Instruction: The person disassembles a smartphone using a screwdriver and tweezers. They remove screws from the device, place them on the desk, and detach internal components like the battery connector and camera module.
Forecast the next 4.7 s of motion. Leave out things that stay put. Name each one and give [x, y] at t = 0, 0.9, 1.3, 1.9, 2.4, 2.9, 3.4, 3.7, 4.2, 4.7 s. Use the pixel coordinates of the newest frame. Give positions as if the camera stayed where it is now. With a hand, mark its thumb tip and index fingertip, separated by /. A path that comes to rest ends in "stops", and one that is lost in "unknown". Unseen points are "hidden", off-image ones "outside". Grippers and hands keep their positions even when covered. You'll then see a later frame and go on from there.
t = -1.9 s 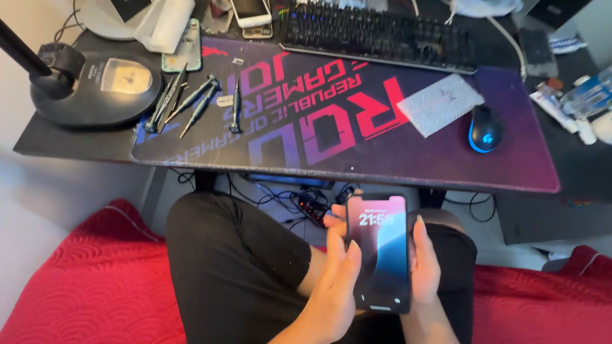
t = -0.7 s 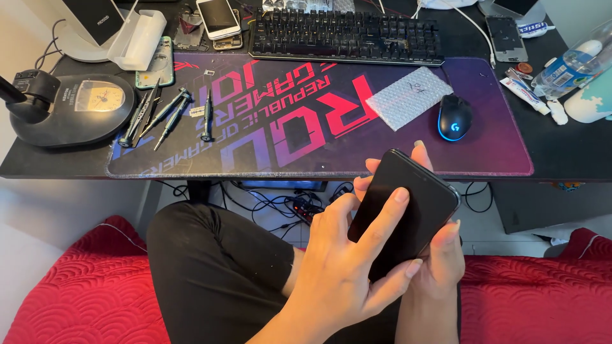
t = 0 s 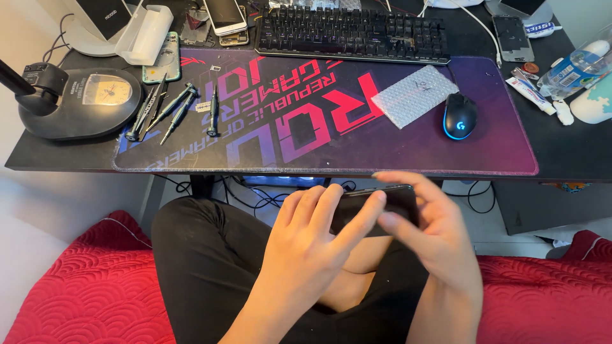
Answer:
black smartphone: [368, 210] [361, 222] [347, 227] [353, 232] [381, 237] [386, 247] [337, 220] [339, 217] [327, 237] [331, 253]
left hand: [337, 203]/[375, 195] [341, 222]/[345, 196] [337, 220]/[345, 220] [348, 227]/[352, 227] [348, 238]/[347, 225] [364, 250]/[332, 262] [325, 223]/[320, 204] [322, 217]/[317, 192] [312, 224]/[302, 228] [310, 238]/[297, 246]
right hand: [380, 215]/[378, 177] [372, 221]/[360, 209] [366, 224]/[355, 213] [389, 218]/[375, 211] [408, 230]/[413, 218] [431, 224]/[414, 228] [357, 236]/[352, 239] [351, 232]/[344, 223] [339, 246]/[330, 231] [353, 271]/[353, 237]

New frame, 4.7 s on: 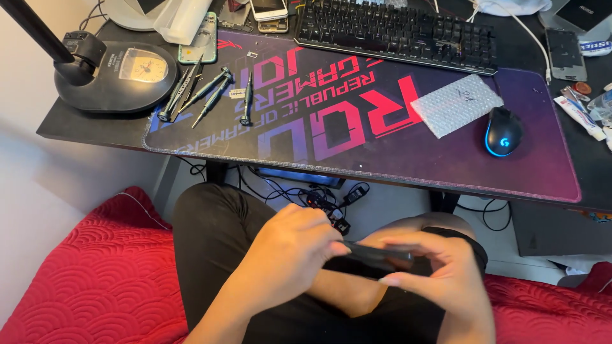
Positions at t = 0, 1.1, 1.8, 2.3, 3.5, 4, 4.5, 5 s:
black smartphone: [363, 260] [366, 318] [413, 276] [440, 216] [431, 230] [460, 132] [423, 129] [422, 138]
left hand: [345, 242]/[330, 249] [298, 97]/[307, 91] [306, 88]/[301, 97] [438, 214]/[450, 230] [438, 244]/[430, 234] [316, 79]/[318, 66] [317, 74]/[315, 75] [417, 80]/[418, 94]
right hand: [383, 281]/[386, 245] [368, 297]/[362, 300] [424, 277]/[428, 258] [435, 224]/[431, 213] [419, 239]/[420, 223] [470, 127]/[487, 118] [427, 126]/[438, 116] [413, 142]/[426, 130]

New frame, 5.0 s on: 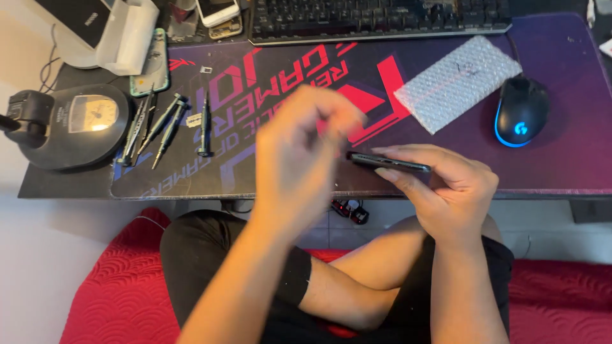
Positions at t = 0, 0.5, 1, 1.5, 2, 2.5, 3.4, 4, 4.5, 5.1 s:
black smartphone: [387, 163] [398, 167] [399, 165] [400, 165] [391, 151] [390, 146] [387, 150] stops
slim dark green screwdriver: [160, 124] [160, 124] [160, 124] [160, 124] [160, 124] [160, 124] [166, 136] [135, 114] [149, 126] [149, 126]
slim dark green screwdriver: [169, 135] [169, 135] [169, 135] [169, 135] [169, 135] [180, 120] [169, 139] [171, 132] [196, 140] [169, 123]
left hand: [347, 110]/[355, 125] [375, 151]/[382, 156] [376, 150]/[382, 153] [371, 169]/[391, 158] [199, 181]/[214, 164] [164, 113]/[160, 122] [161, 156]/[165, 146] [174, 130]/[168, 133] [191, 149]/[182, 154] [127, 149]/[123, 153]
right hand: [378, 168]/[390, 152] [382, 169]/[394, 156] [382, 167]/[394, 153] [386, 162]/[389, 151] [401, 151]/[410, 134] [404, 138]/[414, 119] [407, 142]/[416, 129] [407, 147]/[419, 133] [414, 142]/[425, 129] [408, 147]/[417, 132]

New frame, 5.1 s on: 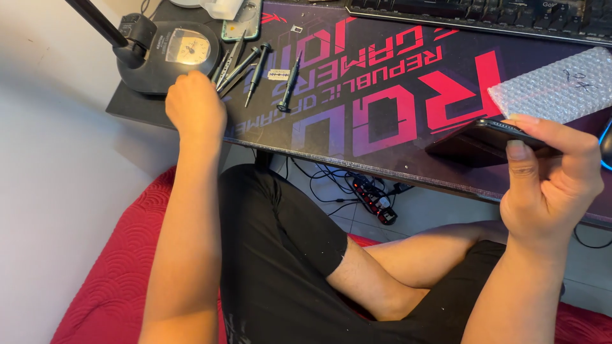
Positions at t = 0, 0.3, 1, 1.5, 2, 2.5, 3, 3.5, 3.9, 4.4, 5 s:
black smartphone: [488, 142] [487, 139] [486, 147] [510, 165] [503, 160] [504, 158] [503, 159] [469, 149] [447, 142] hidden hidden
black precision screwdriver with round cap: [216, 72] [249, 80] [362, 109] [506, 117] [490, 115] [486, 103] [487, 108] hidden hidden hidden hidden
left hand: [206, 91]/[201, 93] [195, 85]/[188, 82] [370, 118]/[362, 107] [534, 142]/[506, 55] [520, 137]/[489, 48] [529, 131]/[451, 36] [526, 132]/[476, 34] [600, 136]/[577, 109] outside [601, 112]/outside [546, 127]/outside
right hand: [517, 141]/[530, 127] [516, 139]/[530, 125] [507, 150]/[510, 138] [500, 161]/[508, 158] [496, 159]/[501, 153] [497, 159]/[500, 148] [497, 159]/[501, 150] [534, 133]/[552, 142] [505, 164]/[509, 185] [498, 161]/[499, 163] [501, 160]/[504, 173]

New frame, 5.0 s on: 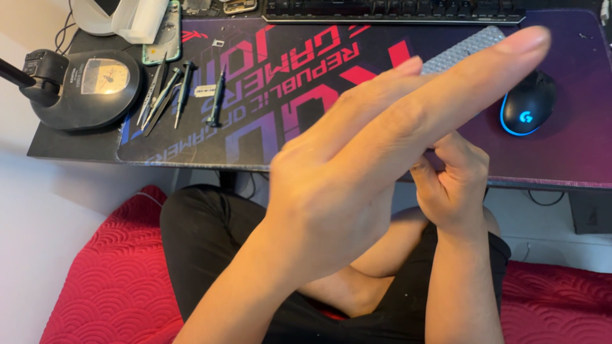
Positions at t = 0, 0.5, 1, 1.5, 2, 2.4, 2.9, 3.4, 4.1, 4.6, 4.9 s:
black smartphone: hidden [372, 136] [369, 135] [366, 134] [407, 146] [406, 146] [415, 151] [412, 148] [406, 145] [406, 145] [397, 140]
black precision screwdriver with round cap: hidden hidden hidden hidden [385, 121] [386, 120] [402, 129] [395, 126] [385, 120] [390, 120] [442, 116]
left hand: [383, 115]/[449, 98] [444, 110]/[472, 92] [469, 99]/[510, 68] [390, 123]/[411, 99] [411, 137]/[377, 61] [410, 139]/[393, 60] [401, 141]/[421, 62] [405, 129]/[397, 72] [410, 135]/[389, 59] [411, 124]/[394, 64] [443, 158]/[485, 97]
right hand: [413, 145]/[420, 156] [412, 145]/[426, 163] [414, 145]/[416, 161] [410, 144]/[411, 150] [407, 146]/[407, 140] [407, 147]/[407, 136] [408, 146]/[412, 143] [404, 145]/[406, 141] [404, 146]/[406, 142] [404, 144]/[408, 140] [435, 155]/[448, 173]

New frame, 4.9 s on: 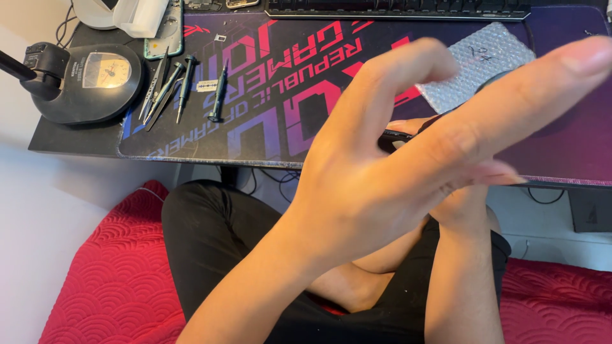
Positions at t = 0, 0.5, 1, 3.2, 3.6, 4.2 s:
black smartphone: [400, 139] [399, 138] [399, 137] hidden [485, 148] [306, 17]
black precision screwdriver with round cap: [449, 117] hidden hidden [423, 118] [210, 73] [143, 78]
left hand: [449, 159]/[496, 98] [442, 111]/[444, 114] [460, 95]/[469, 92] [461, 200]/[471, 163] [212, 86]/[206, 87] [161, 81]/[147, 66]
right hand: [438, 154]/[450, 172] [471, 142]/[481, 152] [470, 131]/[477, 135] unknown

